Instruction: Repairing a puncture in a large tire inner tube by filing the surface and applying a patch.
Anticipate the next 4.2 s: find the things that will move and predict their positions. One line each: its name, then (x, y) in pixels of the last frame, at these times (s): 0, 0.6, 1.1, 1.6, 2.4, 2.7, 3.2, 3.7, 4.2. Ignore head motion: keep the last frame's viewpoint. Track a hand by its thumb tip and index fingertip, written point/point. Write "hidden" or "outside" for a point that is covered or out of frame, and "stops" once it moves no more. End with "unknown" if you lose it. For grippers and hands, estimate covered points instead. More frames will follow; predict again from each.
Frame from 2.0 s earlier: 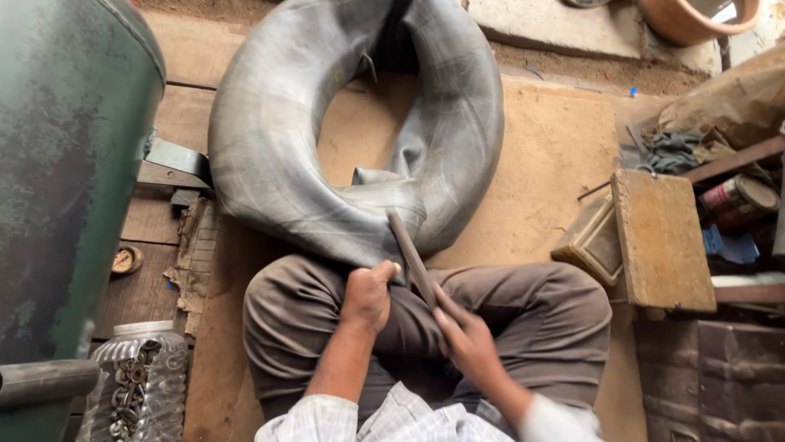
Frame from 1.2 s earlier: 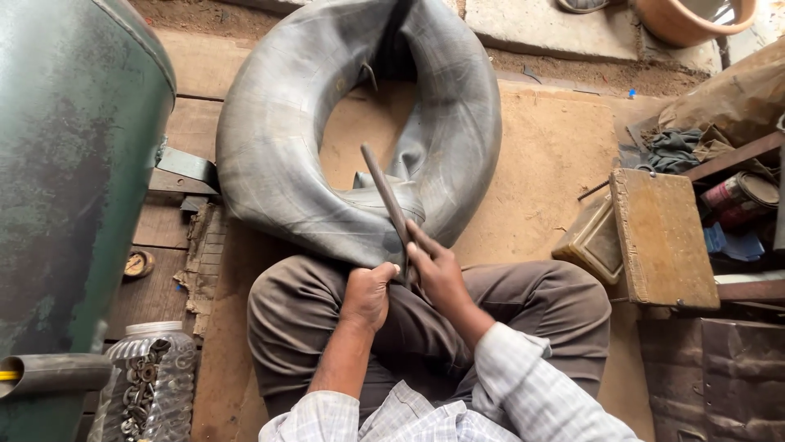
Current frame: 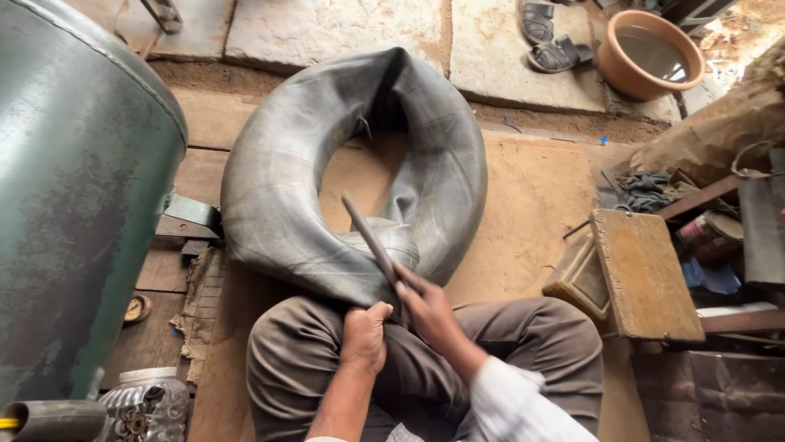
long metal file: (372, 243) (370, 252) (391, 285) (414, 323) (382, 262) (412, 293) (394, 250) (380, 253) (394, 284)
right hand: (399, 287)/(394, 264) (402, 293)/(397, 270) (421, 332)/(417, 305) (449, 361)/(441, 334) (409, 307)/(405, 280) (448, 337)/(441, 310) (416, 297)/(413, 273) (406, 300)/(402, 277) (421, 333)/(417, 308)

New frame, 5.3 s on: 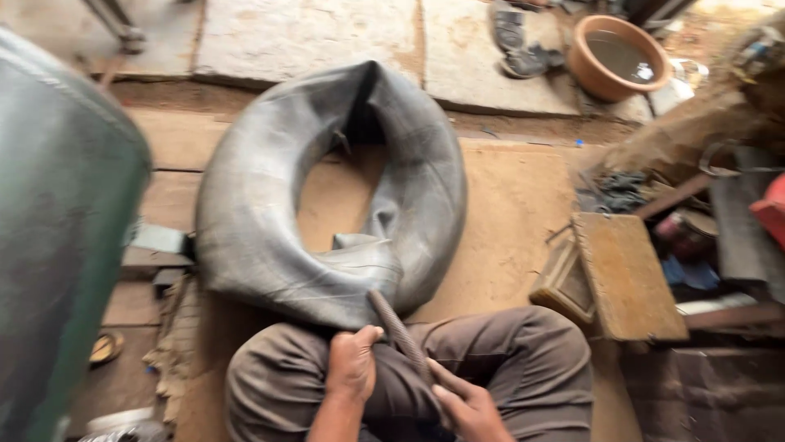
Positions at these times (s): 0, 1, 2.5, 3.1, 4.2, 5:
large grey rubber inner tube: (258, 199) (275, 204) (280, 197) (279, 192) (303, 190) (295, 184)
long metal file: (404, 339) (367, 271) (433, 255) (448, 221) stops
small tan hinged toolbox: (562, 280) (562, 280) (562, 280) (562, 280) (579, 290) (548, 248)
left hand: (378, 330)/(381, 329) (376, 333)/(379, 329) (384, 324)/(387, 309) (362, 340)/(355, 354) (371, 334)/(375, 330) (366, 331)/(369, 332)
right hand: (437, 393)/(430, 366) (404, 314)/(397, 290) (450, 285)/(441, 294) (507, 239)/(516, 226) (593, 306)/(600, 315) (541, 272)/(551, 221)

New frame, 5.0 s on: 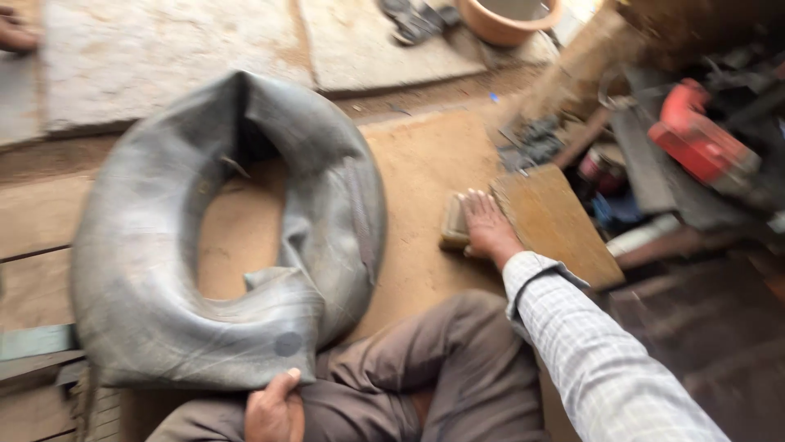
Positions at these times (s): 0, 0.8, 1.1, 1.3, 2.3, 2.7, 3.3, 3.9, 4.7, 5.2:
large grey rubber inner tube: (153, 236) (126, 260) (116, 272) (109, 274) (120, 268) (143, 236) (130, 237) (89, 300) (119, 294) (119, 294)
small tan hinged toolbox: (470, 225) (434, 261) (425, 248) (415, 242) (426, 245) stops
small crumpled glue tube: hidden hidden hidden hidden hidden hidden hidden (408, 300) (368, 410) (355, 392)
left hand: (287, 373)/(292, 372) (293, 377)/(291, 358) (291, 379)/(294, 361) (286, 383)/(288, 365) (287, 383)/(289, 381) (290, 376)/(292, 367) (287, 376)/(285, 387) (290, 403)/(290, 398) (364, 408)/(360, 389) (349, 388)/(350, 384)
right hand: (467, 252)/(465, 196) (439, 263)/(460, 257) (427, 231)/(462, 218) (384, 235)/(424, 201) (440, 230)/(436, 222) (420, 239)/(423, 233) (422, 261)/(428, 251) (402, 316)/(402, 302) (367, 433)/(366, 413) (361, 414)/(361, 408)

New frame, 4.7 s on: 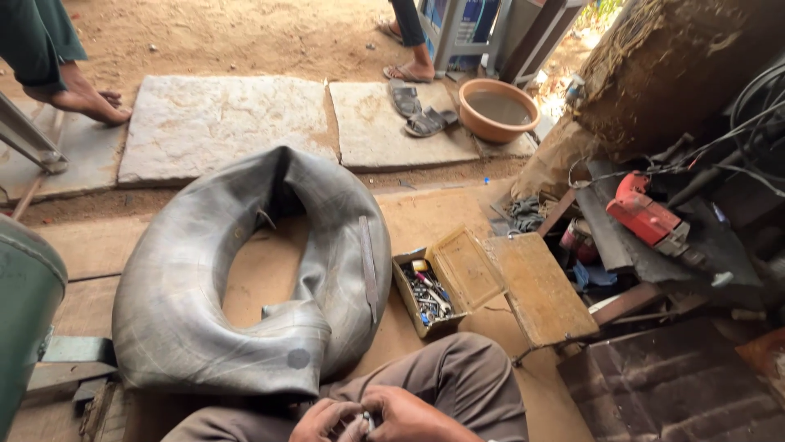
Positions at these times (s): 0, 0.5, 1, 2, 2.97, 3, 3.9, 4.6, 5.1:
large grey rubber inner tube: (184, 276) (184, 276) (184, 276) (168, 285) (154, 300) (154, 301) (152, 302) (155, 301) (161, 297)
small crumpled glue tube: (365, 421) (354, 410) (351, 391) (336, 376) (294, 344) (294, 342) (294, 344) (288, 343) (302, 326)
left hand: (362, 425)/(359, 407) (348, 413)/(349, 409) (332, 380)/(323, 396) (304, 372)/(315, 383) (277, 379)/(289, 380) stops
right hand: (365, 435)/(364, 418) (359, 424)/(359, 421) (356, 389)/(350, 388) (353, 371)/(340, 371) (308, 340)/(315, 335) (307, 339)/(315, 335) (309, 342)/(318, 335) (301, 338)/(311, 332) (316, 321)/(315, 322)

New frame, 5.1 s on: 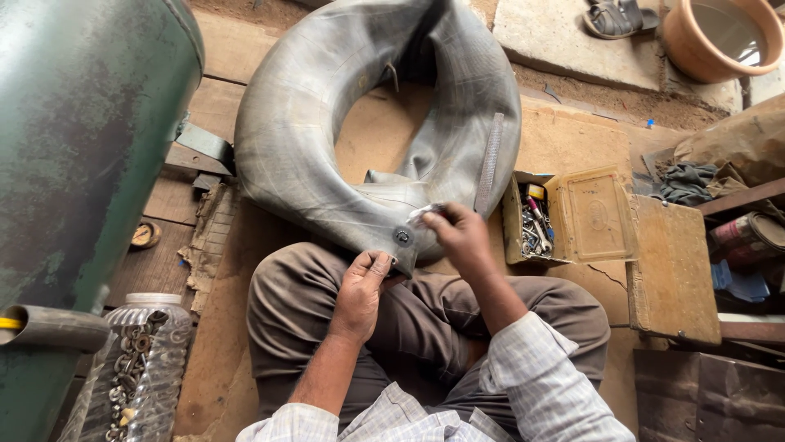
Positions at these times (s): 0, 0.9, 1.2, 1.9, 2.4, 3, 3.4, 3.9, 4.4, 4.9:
large grey rubber inner tube: (294, 135) (311, 114) (311, 114) (311, 114) (311, 114) (291, 115) stops
small crumpled glue tube: (422, 216) (418, 269) (430, 265) (434, 266) (457, 244) (500, 240) (528, 237) stops
left hand: (383, 256)/(394, 261) (395, 265)/(390, 277) (412, 267)/(406, 267) (423, 270)/(418, 265) (410, 267)/(405, 272) (385, 255)/(384, 254) (390, 259)/(393, 258) stops
right hand: (427, 215)/(424, 216) (420, 268)/(413, 270) (431, 265)/(423, 266) (432, 263)/(424, 266) (459, 249)/(450, 255) (502, 237)/(505, 217) (415, 268)/(395, 233) (417, 264)/(394, 238) (415, 262)/(390, 234) (418, 263)/(393, 241)

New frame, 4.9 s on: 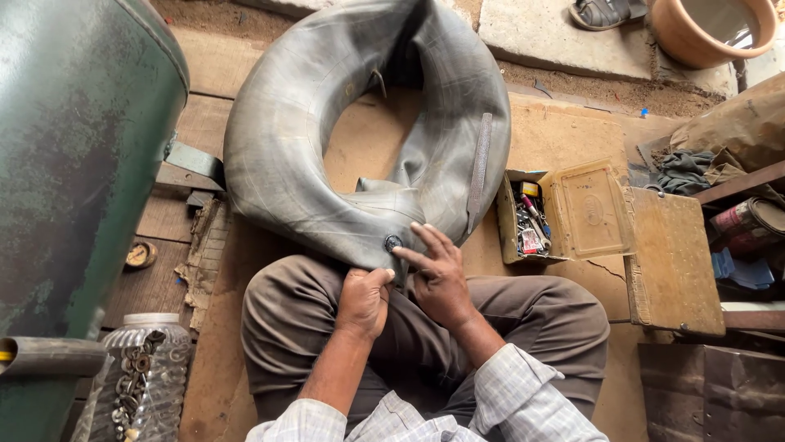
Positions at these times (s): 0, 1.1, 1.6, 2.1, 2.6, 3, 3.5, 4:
right hand: (421, 271)/(396, 251) (425, 265)/(402, 243) (408, 264)/(387, 248) (415, 263)/(393, 250) (422, 260)/(403, 239) (417, 266)/(398, 246) (414, 266)/(394, 246) (450, 258)/(439, 239)

